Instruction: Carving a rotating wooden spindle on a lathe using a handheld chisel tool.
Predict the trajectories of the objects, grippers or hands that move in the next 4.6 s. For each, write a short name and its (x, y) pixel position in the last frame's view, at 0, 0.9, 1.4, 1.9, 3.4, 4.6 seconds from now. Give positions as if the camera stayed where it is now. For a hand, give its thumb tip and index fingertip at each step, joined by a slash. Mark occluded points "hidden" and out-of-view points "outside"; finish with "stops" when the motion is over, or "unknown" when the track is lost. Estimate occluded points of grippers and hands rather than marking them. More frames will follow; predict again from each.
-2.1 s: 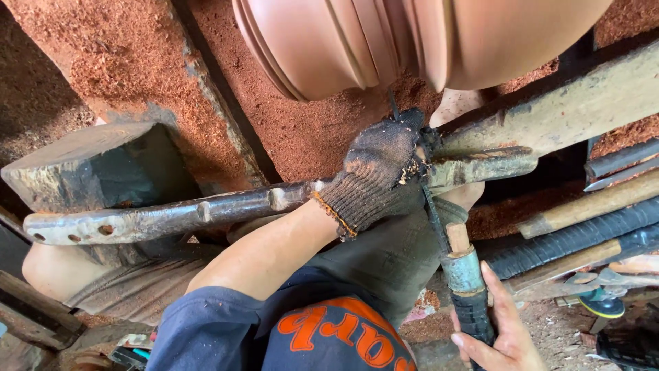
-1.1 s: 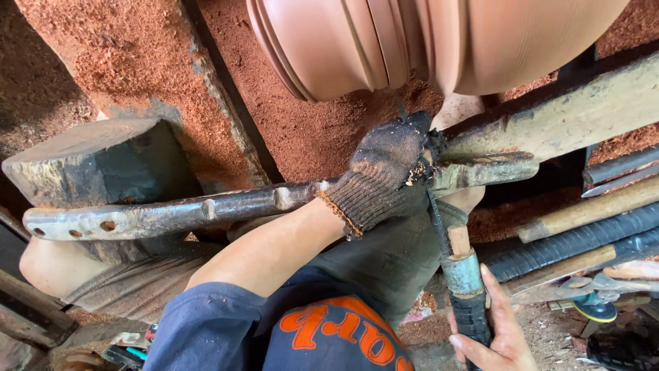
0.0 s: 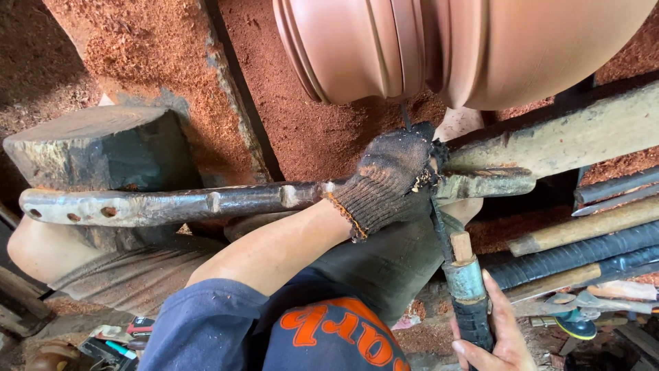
long turning chisel with black-wrapped handle and metal collar: (459, 269) (454, 269) (437, 291) (464, 295) (467, 278) (470, 278)
left hand: (432, 174)/(420, 163) (435, 170)/(429, 155) (388, 44)/outside (417, 118)/(401, 64) (436, 154)/(432, 142) (435, 156)/(432, 142)
right hand: (457, 345)/(485, 274) (444, 345)/(476, 279) (444, 333)/(463, 294) (492, 325)/(465, 328) (465, 355)/(497, 306) (467, 353)/(499, 304)

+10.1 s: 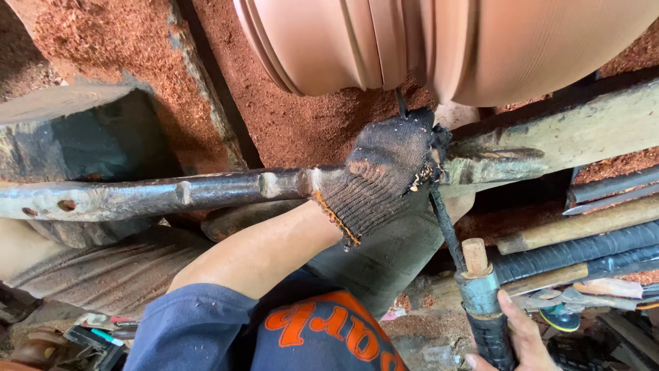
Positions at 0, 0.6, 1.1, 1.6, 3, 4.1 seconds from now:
right hand: (469, 352)/(505, 297) (458, 347)/(492, 294) (457, 343)/(488, 289) (467, 347)/(500, 290) (454, 360)/(489, 292) (457, 356)/(489, 285)

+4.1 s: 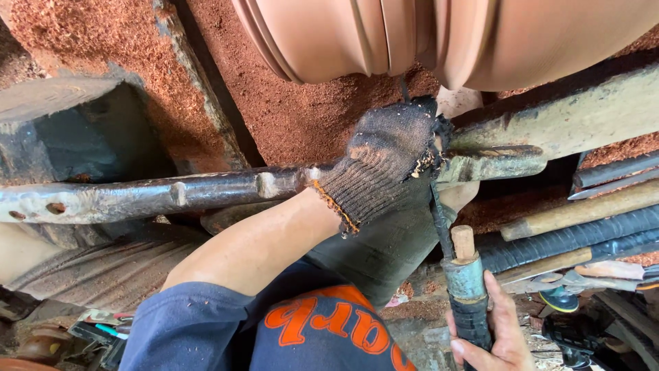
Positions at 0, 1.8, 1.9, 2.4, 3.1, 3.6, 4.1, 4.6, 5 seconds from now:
long turning chisel with black-wrapped handle and metal collar: (458, 267) (457, 259) (458, 259) (467, 267) (480, 280) (464, 275) (451, 260) (449, 256) (448, 253)
left hand: (435, 143)/(424, 132) outside outside (368, 17)/outside (404, 145)/(388, 60) (459, 143)/(439, 114) (430, 134)/(422, 119) (430, 133)/(419, 115) (431, 134)/(423, 119)
right hand: (455, 344)/(489, 273) (463, 297)/(486, 266) (469, 298)/(487, 266) (466, 306)/(502, 281) (510, 301)/(488, 292) (482, 338)/(474, 288) (456, 346)/(470, 265) (454, 336)/(469, 264) (454, 334)/(471, 260)

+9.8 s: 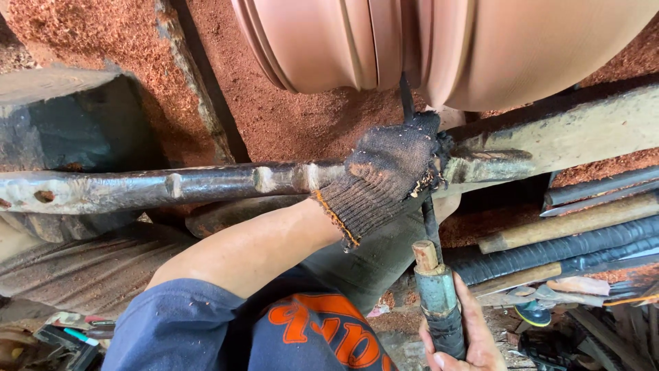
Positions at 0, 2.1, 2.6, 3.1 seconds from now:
long turning chisel with black-wrapped handle and metal collar: (435, 276) hidden hidden (632, 349)
left hand: (435, 161)/(433, 134) outside outside (221, 5)/outside

